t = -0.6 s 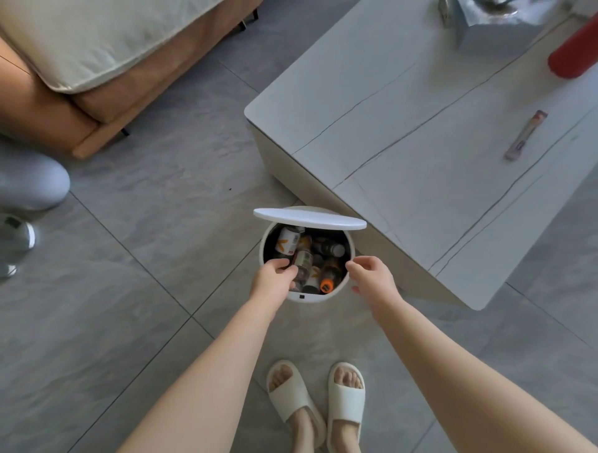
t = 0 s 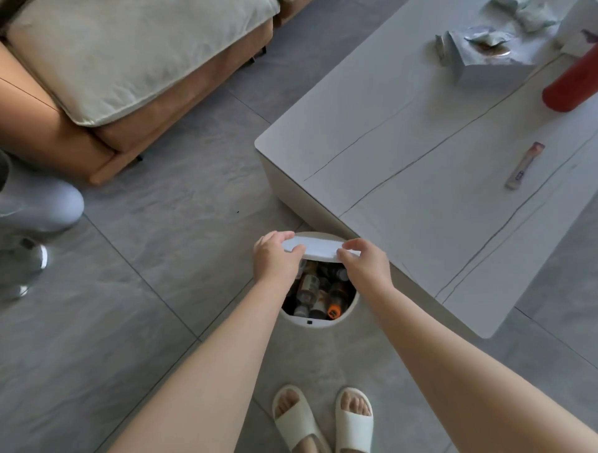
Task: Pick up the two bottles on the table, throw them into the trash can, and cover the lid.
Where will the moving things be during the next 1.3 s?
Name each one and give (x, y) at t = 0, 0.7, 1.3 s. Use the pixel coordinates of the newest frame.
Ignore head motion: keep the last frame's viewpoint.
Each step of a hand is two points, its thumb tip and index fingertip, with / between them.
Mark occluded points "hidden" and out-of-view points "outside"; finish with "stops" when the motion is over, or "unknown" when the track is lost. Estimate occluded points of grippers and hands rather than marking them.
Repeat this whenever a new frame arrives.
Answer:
round white trash can lid: (318, 248) (314, 276) (314, 277)
left hand: (298, 242)/(292, 232) (294, 308)/(278, 279) (304, 317)/(278, 281)
right hand: (340, 247)/(340, 242) (319, 310)/(332, 282) (319, 318)/(330, 282)

